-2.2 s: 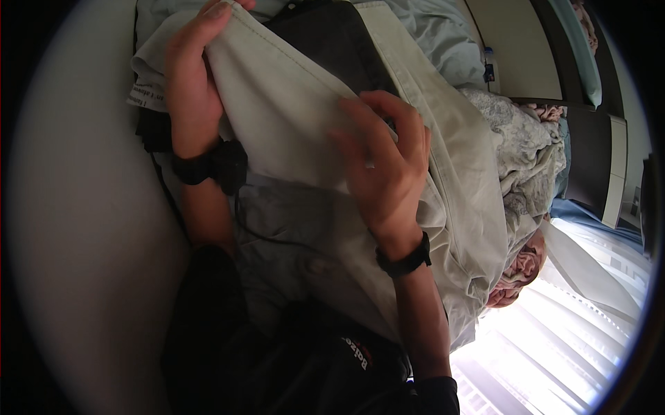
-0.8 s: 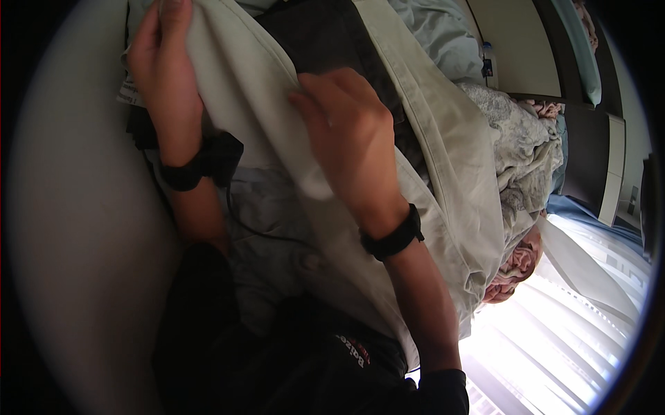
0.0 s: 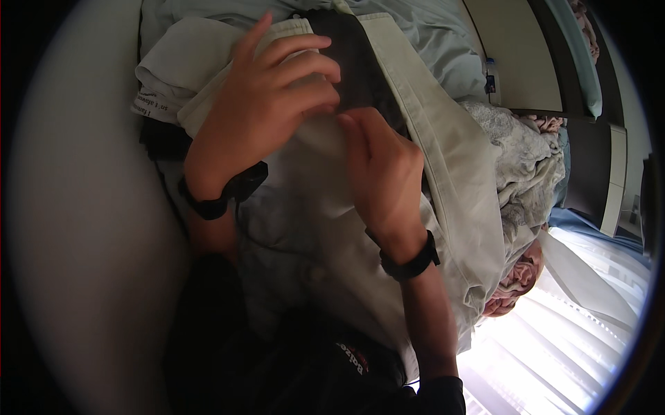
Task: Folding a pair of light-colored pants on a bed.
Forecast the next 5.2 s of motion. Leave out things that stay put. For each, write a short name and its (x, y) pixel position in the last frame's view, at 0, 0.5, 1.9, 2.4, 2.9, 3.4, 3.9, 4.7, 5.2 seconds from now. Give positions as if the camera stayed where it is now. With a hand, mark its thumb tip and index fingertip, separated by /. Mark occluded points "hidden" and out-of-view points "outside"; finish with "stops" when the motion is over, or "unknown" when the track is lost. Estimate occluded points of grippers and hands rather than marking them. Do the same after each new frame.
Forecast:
light beige pants: (432, 218) (452, 209) (385, 210) (382, 211) (397, 218) (420, 238) (396, 200) (413, 233) (421, 237)
left hand: (315, 102)/(314, 100) (309, 109)/(293, 102) (296, 97)/(302, 76) (316, 135)/(321, 119) (306, 127)/(307, 118) outside outside (254, 7)/(248, 8) (266, 9)/(265, 12)
right hand: (339, 116)/(349, 126) (373, 129)/(374, 131) (398, 134)/(391, 133) (389, 142)/(386, 141) (418, 145)/(412, 143) (356, 126)/(364, 133) (425, 230)/(428, 226) (447, 287)/(456, 277) (445, 307)/(455, 300)

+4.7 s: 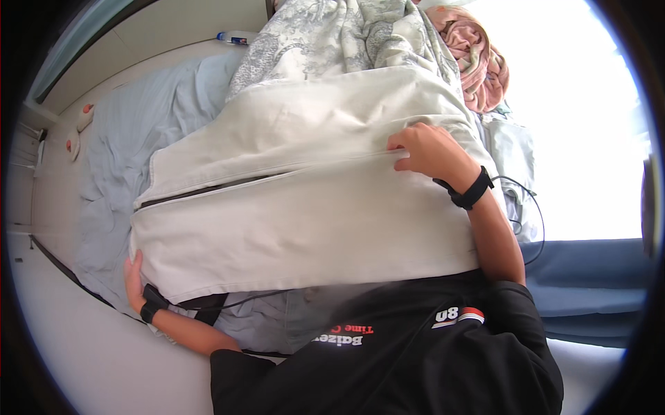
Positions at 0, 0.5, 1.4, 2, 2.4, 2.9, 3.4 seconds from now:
light beige pants: (332, 182) (334, 179) (349, 179) (378, 165) (377, 175) (376, 174) (399, 178)
left hand: (138, 248)/(140, 247) (140, 241)/(144, 237) (131, 238)/(143, 235) (138, 259)/(149, 257) (98, 252)/(93, 255) (118, 283)/(106, 271) (101, 246)/(103, 236)
right hand: (404, 164)/(400, 147) (438, 168)/(437, 151) (485, 213)/(474, 199) (510, 210)/(498, 198) (517, 205)/(516, 205) (504, 231)/(503, 213) (538, 180)/(535, 167)

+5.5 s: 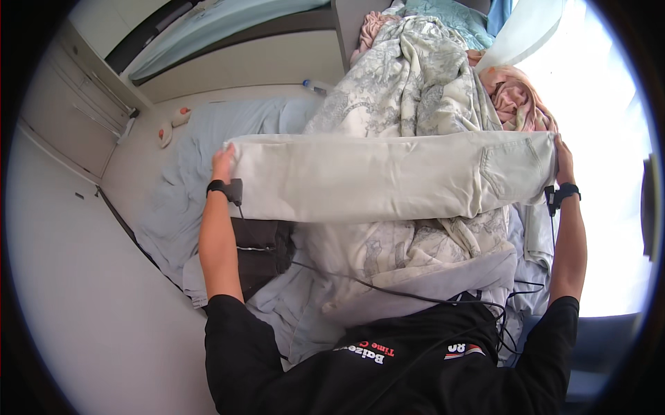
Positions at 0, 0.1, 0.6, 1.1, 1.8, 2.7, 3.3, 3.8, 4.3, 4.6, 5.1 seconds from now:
light beige pants: (390, 176) (390, 156) (403, 180) (430, 203) (414, 217) (405, 213) (418, 204) (422, 150) (394, 256) (393, 257) (402, 253)
left hand: (232, 141)/(234, 143) (205, 123)/(209, 123) (159, 148)/(172, 137) (127, 177)/(142, 166) (234, 170)/(236, 173) (233, 175)/(233, 175) (183, 123)/(192, 132) (102, 147)/(114, 136) (164, 257)/(171, 260) (170, 251)/(177, 255) (339, 170)/(343, 161)
right hand: (555, 133)/(548, 135) (568, 121)/(560, 122) (591, 155)/(581, 148) (628, 177)/(619, 166) (573, 180)/(567, 177) (542, 216)/(534, 218) (575, 194)/(568, 184) (598, 195)/(605, 193) (542, 284)/(544, 278) (532, 306)/(536, 295) (523, 209)/(521, 198)

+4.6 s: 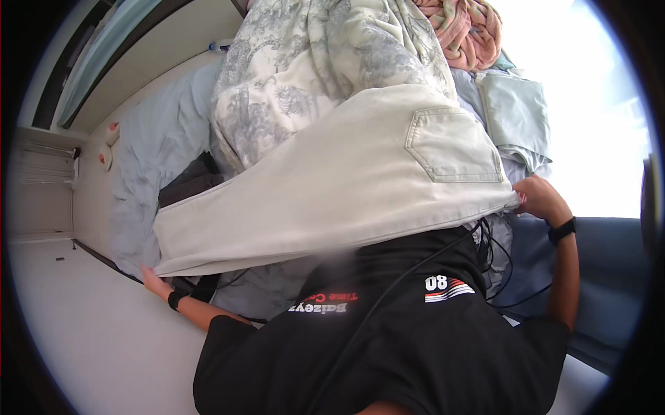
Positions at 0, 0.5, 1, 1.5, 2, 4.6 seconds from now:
light beige pants: (343, 187) (344, 181) (352, 174) (357, 176) (359, 176) (382, 137)
left hand: (143, 265)/(151, 265) (243, 118)/(246, 106) (365, 118)/(378, 105) (373, 100)/(381, 95) (361, 102)/(364, 114) (251, 179)/(263, 180)
right hand: (517, 208)/(518, 194) (475, 100)/(470, 89) (451, 101)/(450, 110) (478, 105)/(487, 115) (502, 126)/(492, 126) unknown

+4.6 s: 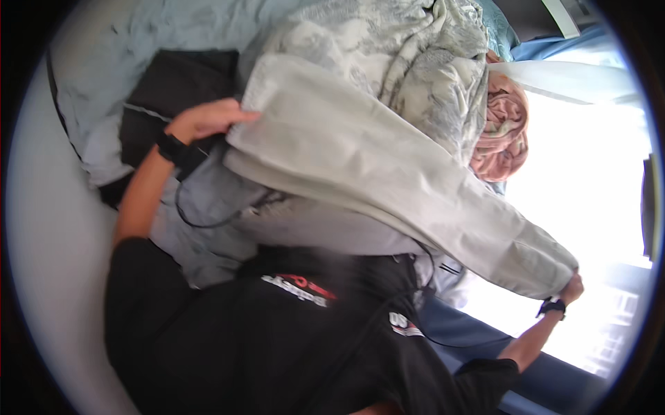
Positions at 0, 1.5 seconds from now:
light beige pants: (395, 171) (355, 155)
left hand: (265, 113)/(269, 121) (78, 73)/(83, 61)
right hand: (576, 270)/(571, 277) (522, 208)/(515, 209)

